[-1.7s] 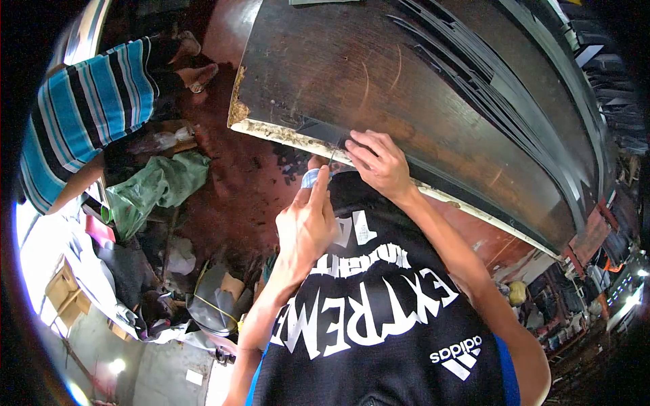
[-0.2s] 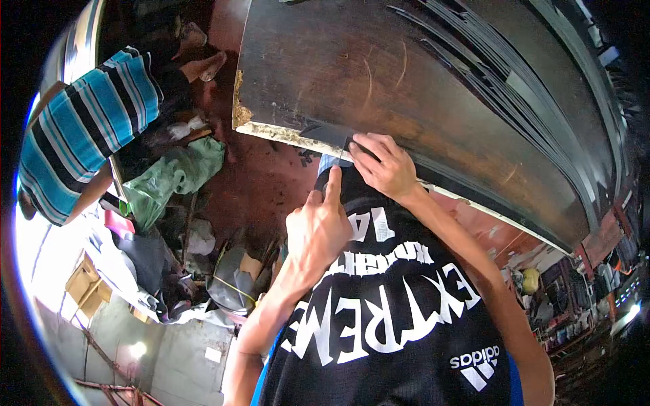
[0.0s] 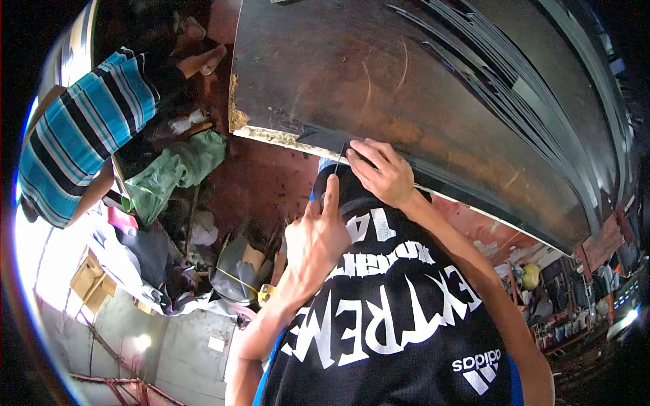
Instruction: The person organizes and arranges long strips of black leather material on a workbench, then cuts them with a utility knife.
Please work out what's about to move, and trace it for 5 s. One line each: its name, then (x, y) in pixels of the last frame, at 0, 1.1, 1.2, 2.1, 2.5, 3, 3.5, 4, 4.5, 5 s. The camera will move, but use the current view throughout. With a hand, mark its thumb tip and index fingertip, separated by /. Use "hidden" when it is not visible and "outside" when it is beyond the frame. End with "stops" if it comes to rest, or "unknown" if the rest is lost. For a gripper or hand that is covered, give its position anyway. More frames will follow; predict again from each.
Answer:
teal and red utility knife: (335, 175) (337, 164) (337, 163) (337, 160) (335, 168) (332, 172) (330, 179) (332, 170) (330, 176) (332, 175)
single black leather strip: (452, 186) (443, 171) (443, 170) (433, 164) (440, 176) (439, 186) (441, 188) (441, 178) (438, 191) (439, 186)
stack of black leather strips: (450, 190) (442, 177) (442, 175) (432, 169) (438, 181) (436, 191) (439, 192) (439, 183) (435, 196) (437, 190)
left hand: (331, 212)/(331, 175) (340, 215)/(331, 166) (339, 212)/(331, 165) (342, 213)/(332, 160) (332, 210)/(332, 170) (329, 200)/(328, 175) (325, 215)/(328, 179) (328, 212)/(329, 168) (328, 208)/(327, 180) (330, 214)/(329, 175)

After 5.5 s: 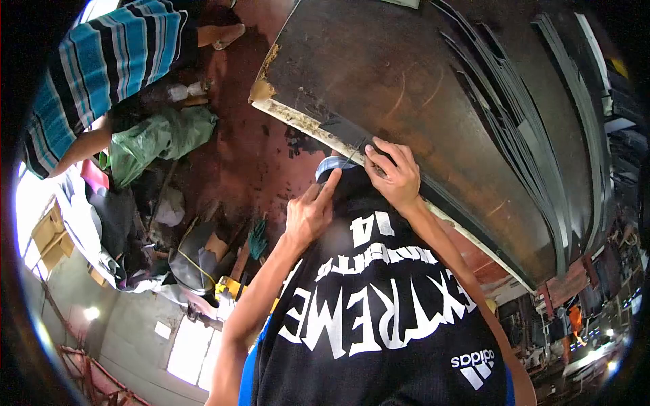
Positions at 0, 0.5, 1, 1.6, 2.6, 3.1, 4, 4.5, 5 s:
teal and red utility knife: (340, 167) (317, 162) (341, 171) (357, 157) (350, 156) (352, 155) (355, 157) (355, 152) (349, 160)
single black leather strip: (445, 197) (439, 207) (438, 210) (450, 195) (448, 189) (443, 200) (448, 189) (444, 187) (436, 207)
stack of black leather strips: (442, 201) (436, 211) (435, 214) (447, 199) (446, 193) (440, 204) (445, 193) (441, 191) (433, 210)
left hand: (326, 200)/(339, 170) (309, 187)/(322, 164) (335, 195)/(344, 168) (345, 195)/(355, 155) (338, 188)/(351, 157) (339, 179)/(352, 156) (342, 201)/(352, 156) (342, 193)/(349, 153) (335, 193)/(345, 159)

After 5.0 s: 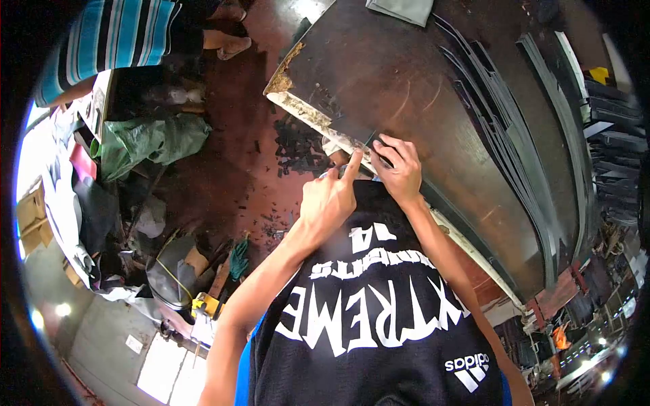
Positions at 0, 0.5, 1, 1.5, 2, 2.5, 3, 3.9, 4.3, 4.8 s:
teal and red utility knife: (359, 151) (361, 149) (359, 150) (355, 154) (361, 149) (352, 160) (313, 155) (312, 176) (354, 156) (364, 147)
single black leather strip: (439, 200) (445, 194) (445, 189) (440, 199) (443, 192) (437, 205) (430, 207) (426, 210) (435, 207) (443, 197)
stack of black leather strips: (436, 203) (442, 198) (442, 193) (437, 202) (441, 195) (434, 208) (427, 209) (423, 212) (432, 210) (440, 200)
left hand: (342, 184)/(355, 149) (346, 187)/(359, 149) (340, 187)/(357, 149) (339, 189)/(352, 156) (346, 184)/(357, 146) (331, 193)/(348, 163) (302, 172)/(319, 152) (309, 194)/(315, 169) (347, 180)/(354, 153) (353, 176)/(362, 145)

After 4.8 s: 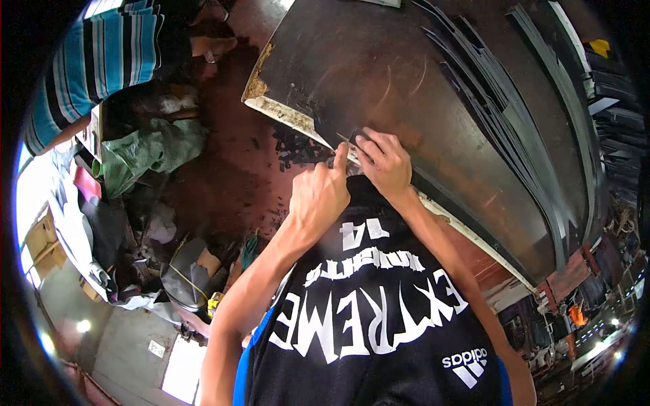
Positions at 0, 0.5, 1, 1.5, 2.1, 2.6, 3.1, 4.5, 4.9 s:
teal and red utility knife: (344, 145) (346, 146) (345, 145) (342, 146) (341, 150) (343, 150) (323, 158) (332, 83) (325, 91)
single black leather strip: (435, 190) (438, 174) (433, 184) (437, 184) (432, 195) (429, 200) (423, 201) (468, 228) (491, 230)
stack of black leather strips: (432, 194) (435, 178) (430, 188) (434, 189) (429, 199) (426, 202) (421, 204) (446, 153) (446, 153)
left hand: (336, 176)/(342, 143) (337, 182)/(344, 138) (333, 177)/(344, 142) (331, 178)/(340, 144) (329, 185)/(337, 151) (330, 185)/(336, 152) (311, 185)/(316, 156) (367, 136)/(384, 115) (388, 163)/(410, 145)
right hand: (361, 150)/(360, 137) (363, 152)/(359, 138) (362, 149)/(359, 137) (361, 153)/(358, 139) (360, 150)/(360, 139) (360, 149)/(360, 140) (357, 147)/(360, 141) (418, 197)/(432, 182) (490, 238)/(499, 228)

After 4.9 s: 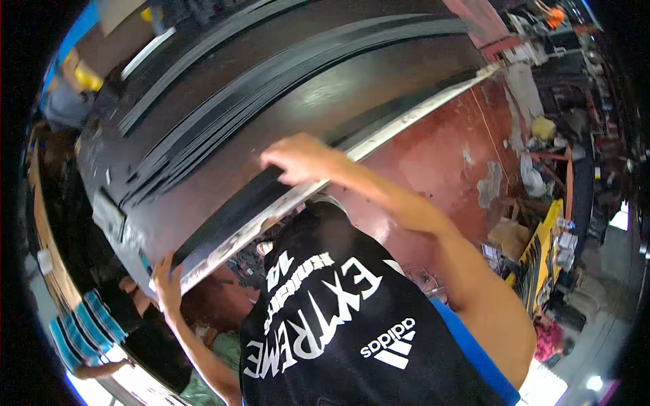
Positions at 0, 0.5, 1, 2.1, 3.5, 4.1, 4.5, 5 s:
single black leather strip: (295, 164) (302, 133) (221, 194) stops
stack of black leather strips: (330, 145) (330, 145) (289, 185) (332, 154) (360, 130) (363, 120) (338, 137) (260, 187)
left hand: (178, 269)/(169, 252) (187, 248)/(176, 234) (244, 230)/(239, 203) (249, 219)/(237, 209) (243, 228)/(225, 222) (243, 223)/(222, 215) (232, 243)/(208, 233) (226, 231)/(206, 222)
right hand: (282, 177)/(269, 165) (426, 74)/(416, 58) (356, 149)/(343, 134) (352, 157)/(342, 134) (416, 114)/(411, 96) (434, 91)/(429, 75) (434, 89)/(427, 73) (272, 193)/(250, 170)

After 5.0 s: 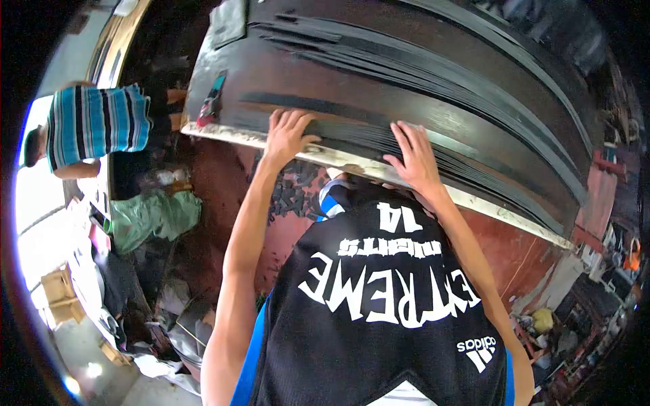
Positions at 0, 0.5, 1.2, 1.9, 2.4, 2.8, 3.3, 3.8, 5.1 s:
stack of black leather strips: (384, 142) (344, 132) stops
left hand: (318, 138)/(313, 115) (268, 147)/(268, 135) (283, 135)/(281, 127) stops
right hand: (387, 156)/(395, 124) (367, 145)/(361, 119) stops

